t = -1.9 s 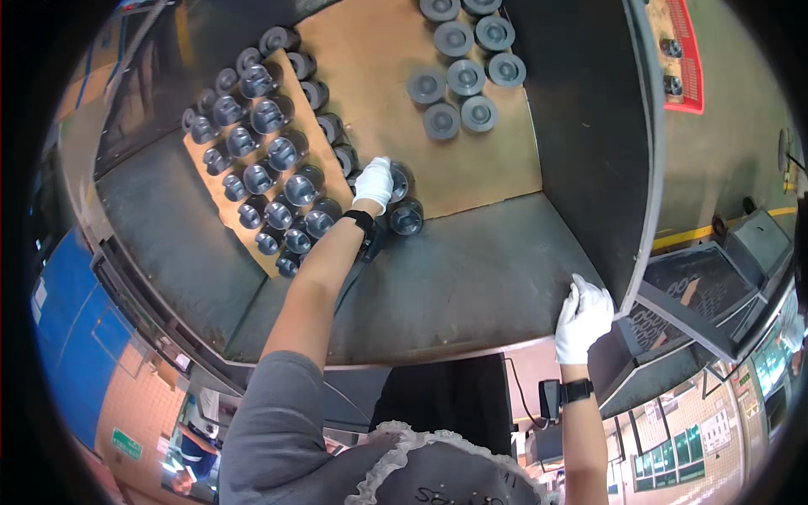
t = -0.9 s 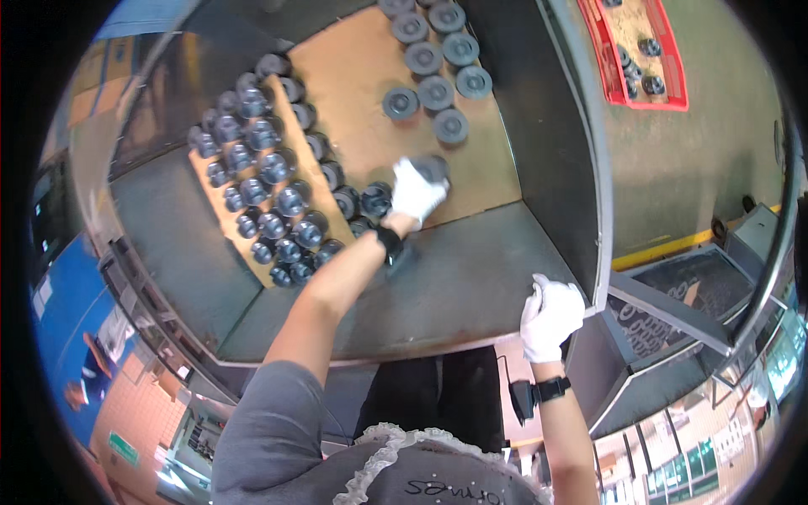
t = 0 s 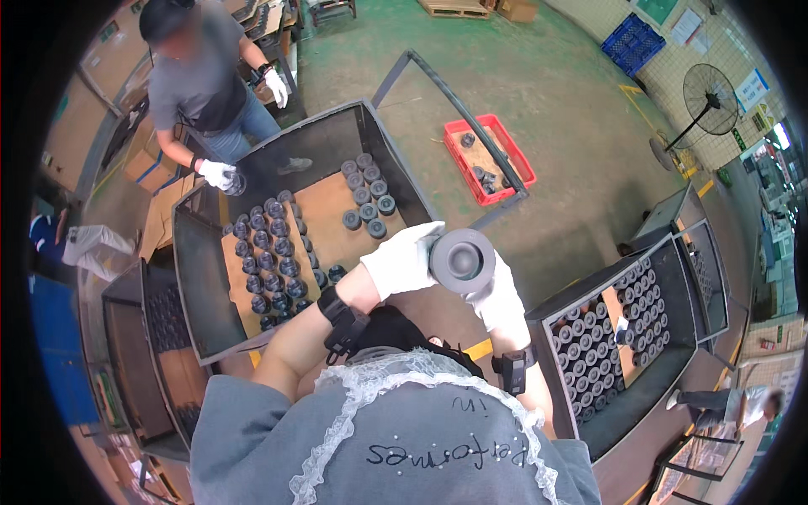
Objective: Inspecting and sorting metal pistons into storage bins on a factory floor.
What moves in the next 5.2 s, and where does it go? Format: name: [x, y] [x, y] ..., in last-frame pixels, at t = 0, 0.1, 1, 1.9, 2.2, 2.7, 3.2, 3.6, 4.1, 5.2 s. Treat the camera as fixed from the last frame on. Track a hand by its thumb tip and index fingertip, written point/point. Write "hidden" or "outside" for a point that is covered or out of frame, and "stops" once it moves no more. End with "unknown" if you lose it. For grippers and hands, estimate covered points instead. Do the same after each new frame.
dark grey metal piston: [462, 261] [461, 264] [476, 232] [464, 253] [414, 251] [323, 265] [313, 237] [320, 243] [322, 249] [321, 242]
dark grey metal piston: [376, 229] [376, 229] [376, 229] [376, 229] [376, 229] [376, 229] [376, 229] [376, 229] [376, 229] [381, 247]
left hand: [441, 276]/[448, 238] [450, 276]/[454, 233] [442, 233]/[453, 206] [459, 268]/[447, 216] [421, 277]/[413, 254] [336, 270]/[334, 269] [316, 243]/[315, 241] [326, 258]/[326, 253] [328, 264]/[325, 262] [387, 246]/[373, 242]
right hand: [469, 266]/[470, 247] [487, 249]/[477, 240] [507, 243]/[496, 216] [500, 221]/[459, 207] [440, 230]/[417, 235] [413, 250]/[417, 247] [426, 260]/[424, 257] [430, 263]/[429, 263] [429, 261]/[429, 261] [420, 259]/[424, 265]

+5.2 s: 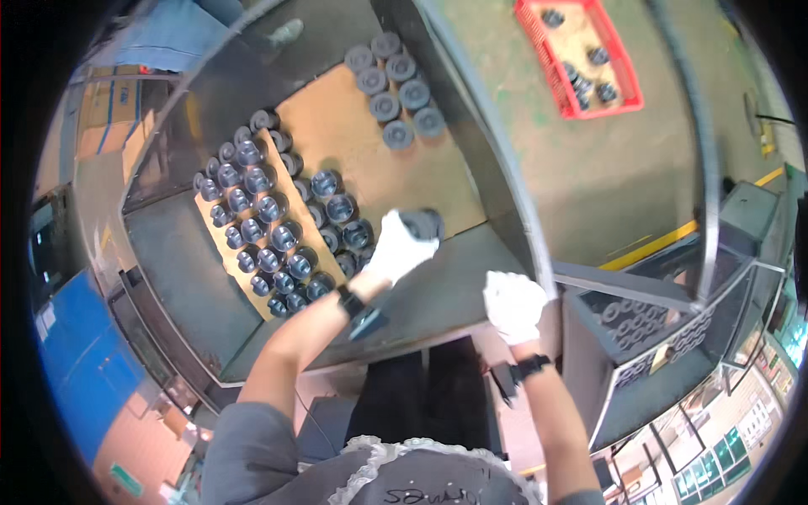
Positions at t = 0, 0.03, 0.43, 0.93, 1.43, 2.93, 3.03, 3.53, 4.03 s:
dark grey metal piston: [420, 227] [424, 237] [548, 409] [600, 474] outside [473, 379] [428, 328] [363, 221] [396, 240]
left hand: [431, 231]/[406, 212] [440, 255]/[412, 229] [546, 472]/[529, 428] outside/[616, 501] outside [481, 441]/[470, 422] [429, 367]/[416, 340] [375, 227]/[377, 222] [400, 243]/[398, 237]
right hand: [491, 279]/[495, 282] [490, 277]/[495, 282] [603, 399]/[581, 386] [637, 485]/[632, 476] outside [530, 362]/[490, 324] [470, 308]/[442, 287] [492, 266]/[494, 261] [491, 272]/[493, 272]

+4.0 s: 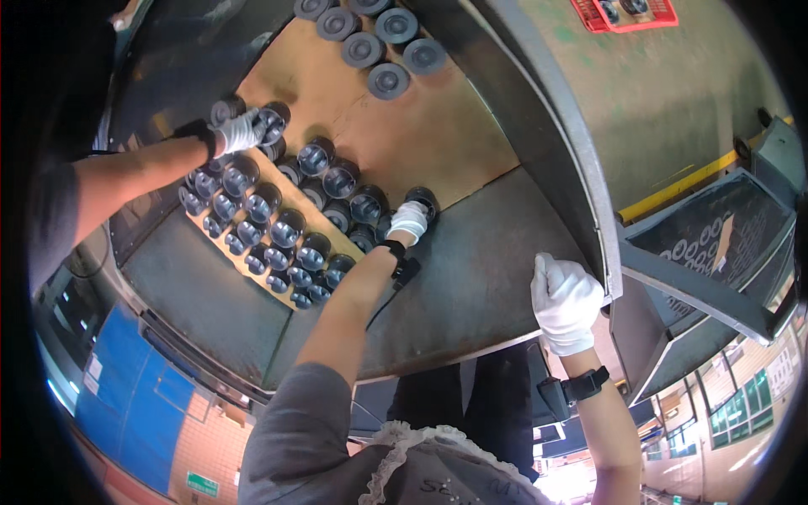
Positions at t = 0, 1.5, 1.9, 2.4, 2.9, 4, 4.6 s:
dark grey metal piston: [388, 81] [633, 446] outside outside outside outside [383, 177]
left hand: [425, 208]/[422, 200] [591, 504]/[611, 485] outside unknown
right hand: [543, 262]/[546, 264] [662, 456]/[659, 442] outside outside outside [584, 459]/[582, 400] [574, 192]/[589, 170]

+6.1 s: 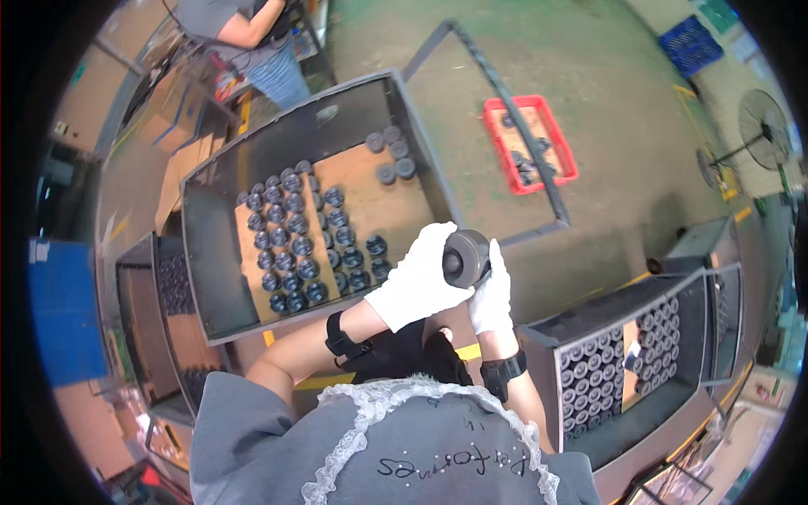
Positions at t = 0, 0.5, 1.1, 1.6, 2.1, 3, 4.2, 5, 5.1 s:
dark grey metal piston: [465, 258] [537, 317] [576, 327] [563, 319] [560, 323] [552, 357] [354, 204] [363, 203] [363, 203]
left hand: [467, 289]/[446, 227] [537, 295]/[536, 306] [580, 317]/[595, 302] [548, 357]/[550, 271] [510, 344]/[534, 298] [534, 362]/[551, 325] [360, 213]/[360, 209] [419, 178]/[402, 169] [407, 189]/[393, 180]
right hand: [496, 245]/[470, 240] [559, 329]/[552, 316] [596, 341]/[556, 323] [593, 335]/[555, 305] [583, 348]/[585, 303] [585, 310]/[557, 278] [449, 208]/[464, 197] [449, 209]/[462, 197] [442, 203]/[454, 193]

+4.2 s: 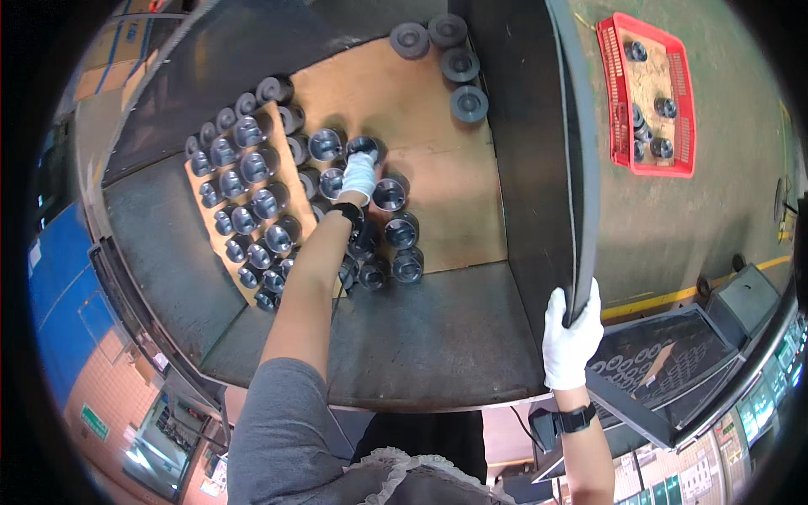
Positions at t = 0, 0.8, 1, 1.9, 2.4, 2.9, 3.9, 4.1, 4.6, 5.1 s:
dark grey metal piston: [365, 151] [384, 161] stops
dark grey metal piston: [468, 104] [475, 104] [458, 129] outside outside outside outside outside [459, 425] [446, 256]
left hand: [375, 163]/[375, 152] [489, 117]/[458, 95] [464, 136]/[439, 114] outside outside outside outside outside [462, 405]/[455, 385] [440, 260]/[450, 253]
right hand: [558, 293]/[589, 277] [556, 301]/[589, 287] [551, 293]/[580, 279] outside outside outside outside outside [528, 399]/[562, 368] [543, 346]/[583, 338]

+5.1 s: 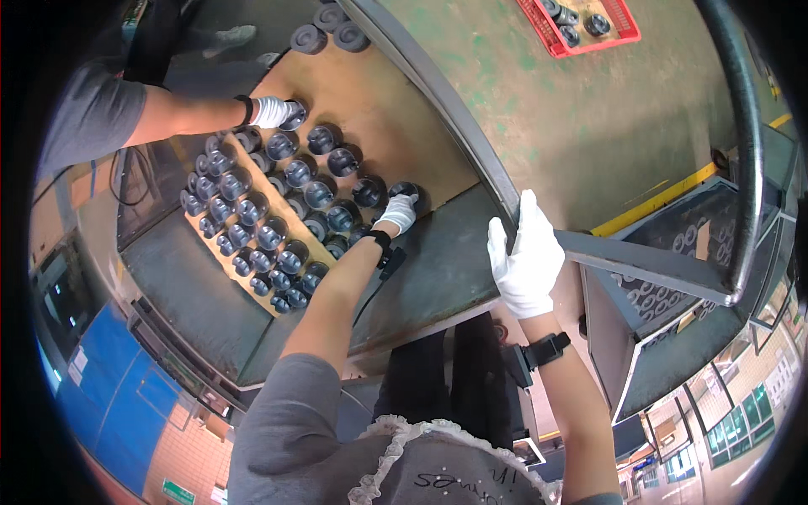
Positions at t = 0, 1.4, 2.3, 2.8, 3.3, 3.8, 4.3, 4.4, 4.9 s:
dark grey metal piston: [407, 198] [412, 262] stops
left hand: [406, 207]/[417, 197] [361, 490]/[359, 481] [366, 483]/[363, 478] outside/[331, 501] [352, 482]/[339, 460] [408, 502]/[386, 472] outside/[410, 494] outside/[420, 485] outside/[404, 490]
right hand: [498, 224]/[531, 190] [548, 408]/[547, 402] [625, 482]/[632, 464] [637, 477]/[638, 459] outside outside outside outside outside

